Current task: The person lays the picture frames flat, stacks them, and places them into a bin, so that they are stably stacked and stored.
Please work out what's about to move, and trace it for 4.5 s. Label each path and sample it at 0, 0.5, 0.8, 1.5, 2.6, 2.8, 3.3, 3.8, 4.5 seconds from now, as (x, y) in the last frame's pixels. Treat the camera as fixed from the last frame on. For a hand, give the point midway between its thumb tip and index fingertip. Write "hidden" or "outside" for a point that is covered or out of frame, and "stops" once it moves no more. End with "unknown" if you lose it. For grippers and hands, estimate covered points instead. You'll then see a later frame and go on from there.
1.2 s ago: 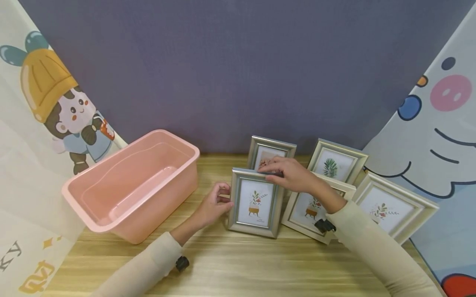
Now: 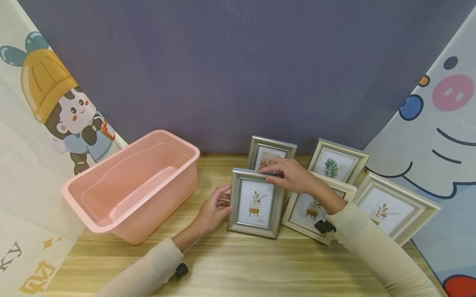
silver picture frame with deer print: (256, 203) (255, 200) (252, 195) (241, 193) (244, 194) stops
left hand: (233, 199) (233, 194) (231, 188) (230, 177) (239, 182) (239, 183) (240, 183) (237, 180) (220, 181)
right hand: (264, 176) (267, 173) (270, 172) (273, 186) (274, 188) (273, 190) (273, 189) (277, 189) (283, 191)

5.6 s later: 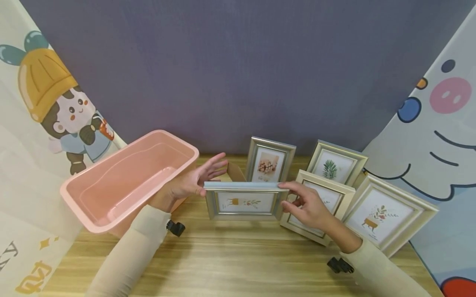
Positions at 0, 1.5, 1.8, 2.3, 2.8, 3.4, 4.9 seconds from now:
silver picture frame with deer print: (245, 201) (248, 199) (248, 204) (244, 219) (243, 237) (241, 245) (242, 247)
left hand: (217, 171) (216, 190) (216, 189) (215, 194) (216, 211) (216, 219) (217, 214)
right hand: (283, 196) (285, 195) (283, 195) (276, 200) (272, 215) (269, 225) (269, 220)

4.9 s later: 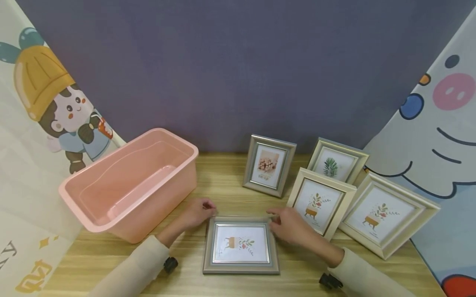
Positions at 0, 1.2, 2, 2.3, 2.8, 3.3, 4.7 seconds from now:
cream picture frame with deer print: (315, 205) (315, 205) (315, 205) (315, 205) (315, 206) (315, 206) (308, 196)
left hand: (217, 213) (264, 202) (285, 199) (289, 200) (293, 201) (293, 201) (286, 188)
right hand: (270, 219) (313, 180) (327, 179) (327, 179) (326, 179) (327, 179) (332, 173)

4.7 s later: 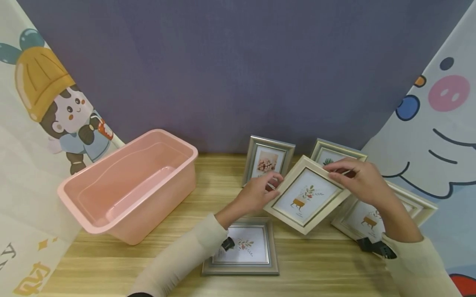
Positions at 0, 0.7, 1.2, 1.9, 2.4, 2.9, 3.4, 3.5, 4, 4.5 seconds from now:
cream picture frame with deer print: (306, 196) (281, 194) (265, 194) (261, 193) (262, 195) (265, 192) (268, 192) (268, 192) (265, 194) (262, 200)
left hand: (285, 188) (272, 179) (264, 178) (259, 177) (262, 179) (254, 178) (244, 178) (243, 179) (240, 176) (238, 176)
right hand: (330, 173) (317, 185) (300, 198) (297, 180) (294, 185) (300, 183) (304, 183) (304, 184) (302, 187) (299, 190)

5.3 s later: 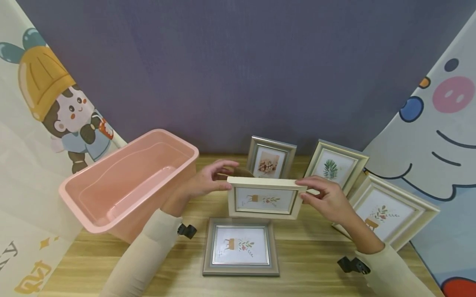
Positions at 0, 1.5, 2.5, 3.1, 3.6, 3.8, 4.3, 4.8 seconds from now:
cream picture frame with deer print: (265, 199) (251, 217) (244, 239) (242, 243) stops
left hand: (239, 177) (224, 190) (219, 213) (218, 218) (217, 219) (216, 220) (220, 210) (230, 186)
right hand: (301, 191) (286, 198) (272, 218) (269, 222) (268, 223) (268, 223) (270, 219) (282, 190)

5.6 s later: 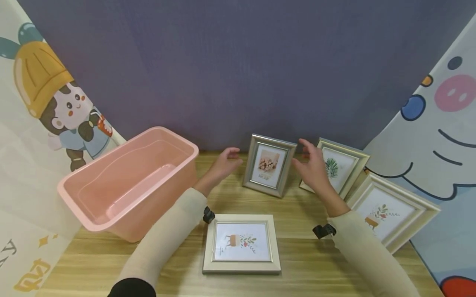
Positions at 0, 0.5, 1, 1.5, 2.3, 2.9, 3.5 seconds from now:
left hand: (243, 156) (250, 155) (251, 156) (251, 158) (250, 153) (251, 152) (254, 147)
right hand: (300, 150) (296, 150) (296, 150) (295, 151) (299, 145) (302, 149) (301, 163)

